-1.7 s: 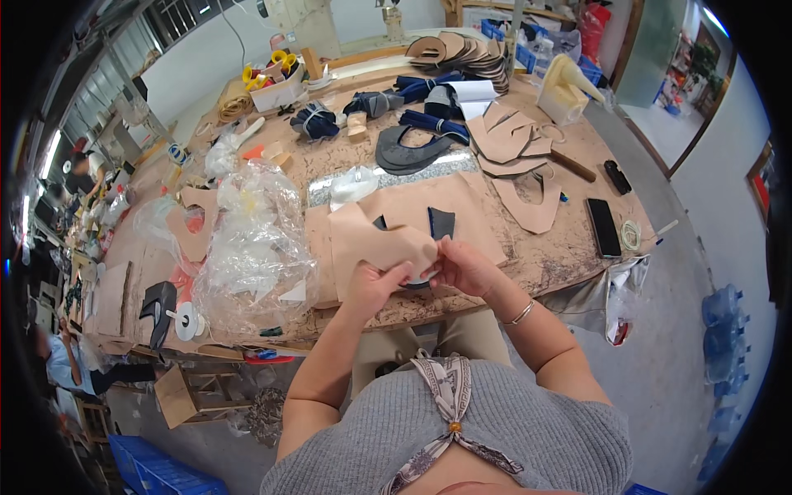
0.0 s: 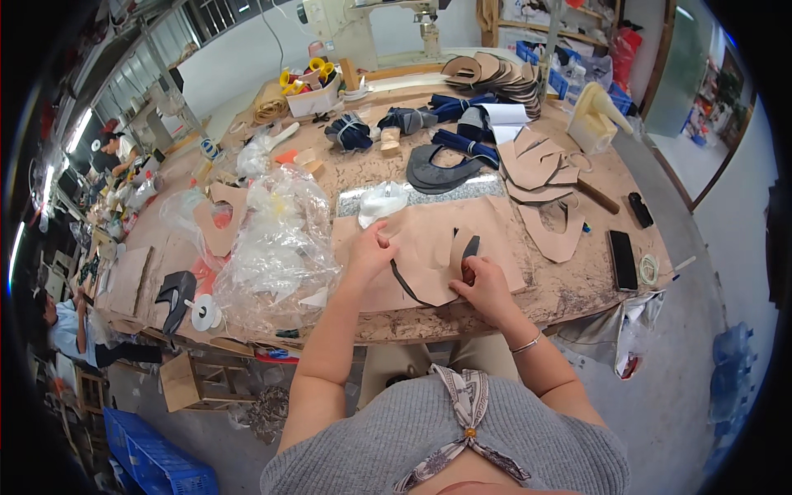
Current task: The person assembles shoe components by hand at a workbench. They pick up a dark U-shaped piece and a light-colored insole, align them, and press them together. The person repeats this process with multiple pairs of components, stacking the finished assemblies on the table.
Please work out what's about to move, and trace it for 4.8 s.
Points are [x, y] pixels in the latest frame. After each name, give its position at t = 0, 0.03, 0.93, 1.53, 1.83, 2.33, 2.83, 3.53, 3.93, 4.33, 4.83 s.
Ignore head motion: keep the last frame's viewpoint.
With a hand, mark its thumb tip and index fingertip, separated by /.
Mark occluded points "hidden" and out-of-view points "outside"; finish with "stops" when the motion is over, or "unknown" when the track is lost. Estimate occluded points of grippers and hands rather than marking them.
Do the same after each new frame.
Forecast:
tan U-shaped lining piece: [427, 280] [427, 280] [426, 280] [428, 278] [428, 280] [428, 282] [423, 278] [429, 274] [422, 261] [421, 265] [421, 268]
left hand: [395, 248]/[384, 224] [396, 247]/[385, 224] [402, 270]/[401, 243] [402, 267]/[384, 236] [400, 269]/[378, 238] [402, 270]/[380, 237] [389, 252]/[371, 224] [441, 286]/[423, 251] [453, 296]/[451, 264] [468, 305]/[455, 265] [473, 316]/[456, 269]
right hand: [454, 285]/[462, 272] [455, 285]/[462, 273] [453, 284]/[448, 274] [450, 271]/[456, 258] [447, 273]/[458, 259] [447, 276]/[458, 256] [447, 277]/[456, 256] [449, 275]/[458, 265] [463, 234]/[466, 232] [462, 236]/[468, 231] [444, 235]/[449, 206]

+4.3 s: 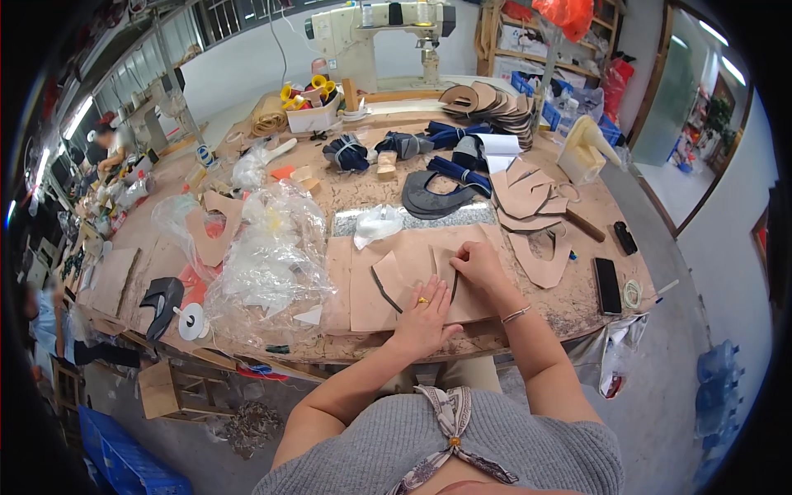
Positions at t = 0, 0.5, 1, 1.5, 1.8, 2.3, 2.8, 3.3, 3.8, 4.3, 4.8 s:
tan U-shaped lining piece: [412, 287] [412, 290] [409, 294] [419, 291] [465, 282] [523, 195] stops
dark gray U-shaped shoe upper: [424, 202] [424, 202] [424, 202] [424, 202] [424, 202] [424, 202] [417, 196] [413, 263] [432, 266] stops
bunch of white adhesive pieces: [377, 226] [377, 226] [377, 226] [377, 226] [377, 226] [377, 226] [377, 226] [377, 226] [389, 227] [395, 214] [399, 225]
left hand: [459, 328]/[447, 289] [462, 338]/[448, 293] [465, 344]/[446, 299] [422, 328]/[430, 317] [427, 304]/[422, 289] [430, 308]/[430, 302] [431, 310]/[430, 304] [409, 293]/[408, 284] [374, 214]/[358, 200] [372, 206]/[361, 194] [400, 226]/[395, 215]
right hand: [454, 261]/[459, 256] [436, 259]/[442, 232] [387, 278]/[399, 237] [410, 312]/[407, 296] [482, 255]/[472, 248] [443, 214]/[440, 196] [440, 200]/[440, 201] [450, 266]/[449, 262] [408, 220]/[417, 210] [416, 223]/[420, 209] [420, 215]/[419, 209]

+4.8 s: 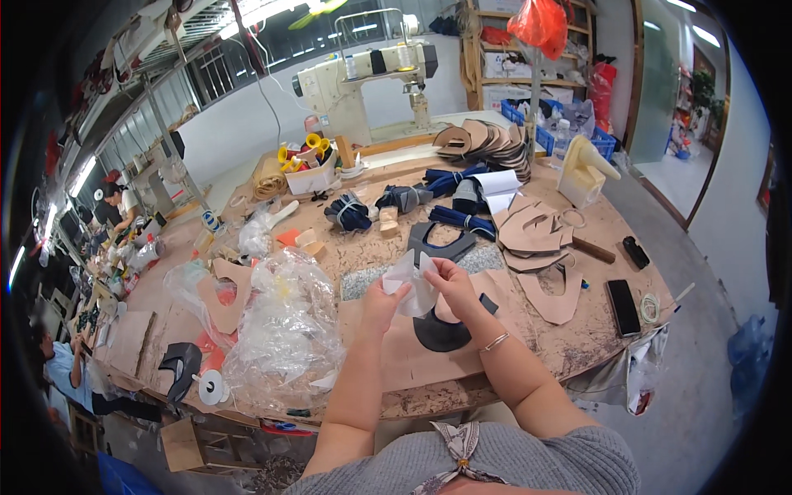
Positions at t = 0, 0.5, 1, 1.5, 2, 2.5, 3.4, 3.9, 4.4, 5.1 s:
bunch of white adhesive pieces: [406, 282] [363, 275] [349, 292] stops
translucent white toe reinforcement: hidden [450, 257] [434, 278] [421, 281] [396, 300] [411, 305] [387, 314] [386, 317] [383, 295] [447, 308]
white backing paper: hidden hidden hidden hidden hidden hidden [399, 337] [398, 335] [356, 310] [405, 312]
left hand: [407, 283]/[401, 272] [368, 279]/[353, 266] [418, 294]/[415, 283] [401, 296]/[403, 290] [374, 379]/[373, 369] [389, 317]/[399, 317] [404, 338]/[404, 334] [405, 336]/[406, 332] [364, 314]/[372, 318] [384, 312]/[388, 313]
right hand: [425, 271]/[424, 264] [457, 255]/[456, 255] [445, 257]/[451, 248] [441, 262]/[433, 263] [425, 276]/[416, 281] [419, 330]/[421, 313] [419, 338]/[413, 331] [421, 331]/[416, 329] [492, 293]/[486, 297] [461, 297]/[461, 301]

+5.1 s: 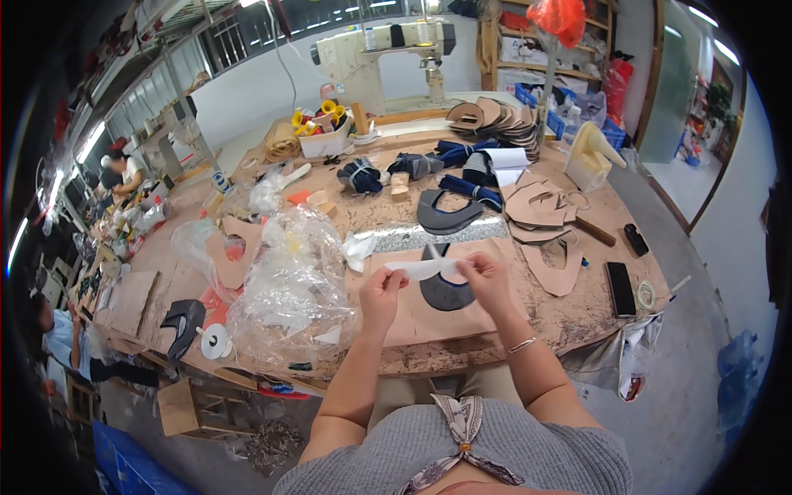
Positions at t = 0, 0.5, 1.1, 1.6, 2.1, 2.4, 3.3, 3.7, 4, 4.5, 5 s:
dark gray U-shaped shoe upper: [443, 297] [443, 297] [446, 299] [460, 303] stops
translucent white toe reinforcement: [453, 269] [503, 262] [492, 277] [464, 320] [458, 303] [459, 305] [458, 316] stops
white backing paper: [412, 269] [368, 265] stops
tan U-shaped lining piece: [557, 281] [557, 281] [557, 281] [557, 281] [557, 281] [557, 281] [557, 281] [557, 281] [557, 275] [562, 261] [495, 301]
left hand: [391, 269]/[395, 270] [357, 267]/[359, 263] [472, 332]/[460, 303] [447, 327]/[448, 320] [444, 311]/[436, 311] [444, 312]/[437, 312] [456, 348]/[444, 315] [455, 348]/[446, 318] [455, 347]/[448, 317] [465, 338]/[464, 317] [476, 303]/[487, 298]
right hand: [467, 259]/[466, 264] [514, 262]/[513, 266] [497, 273]/[498, 276] [471, 318]/[482, 294] [463, 302]/[469, 282] [463, 304]/[469, 282] [537, 292]/[542, 279] [550, 295]/[553, 287] [555, 292]/[553, 286] [550, 268]/[548, 254] [546, 283]/[552, 274]

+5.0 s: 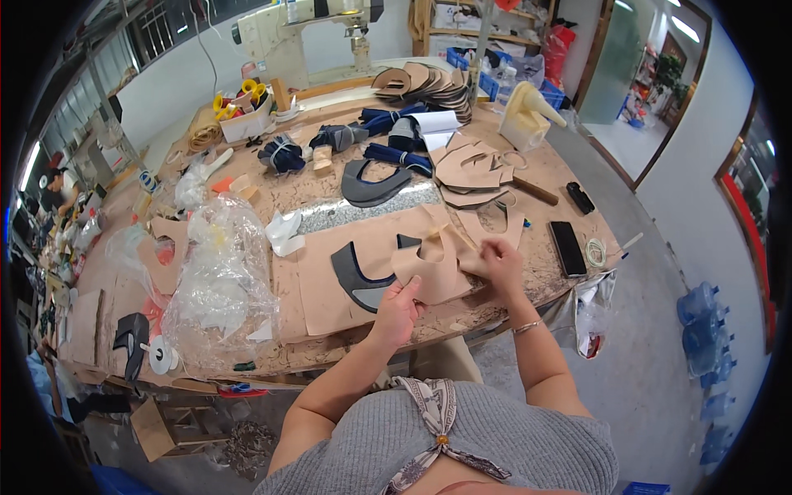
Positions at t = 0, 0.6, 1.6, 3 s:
tan U-shaped lining piece: [427, 277] [388, 269] [379, 290] [377, 288]
tan U-shaped lining piece: [471, 262] [446, 255] [513, 261] [513, 261]
left hand: [411, 277]/[422, 271] [362, 270]/[371, 258] [367, 293]/[356, 286] [368, 272]/[349, 238]
right hand: [487, 247]/[492, 238] [461, 286]/[460, 272] [399, 277]/[408, 267] [398, 283]/[407, 267]

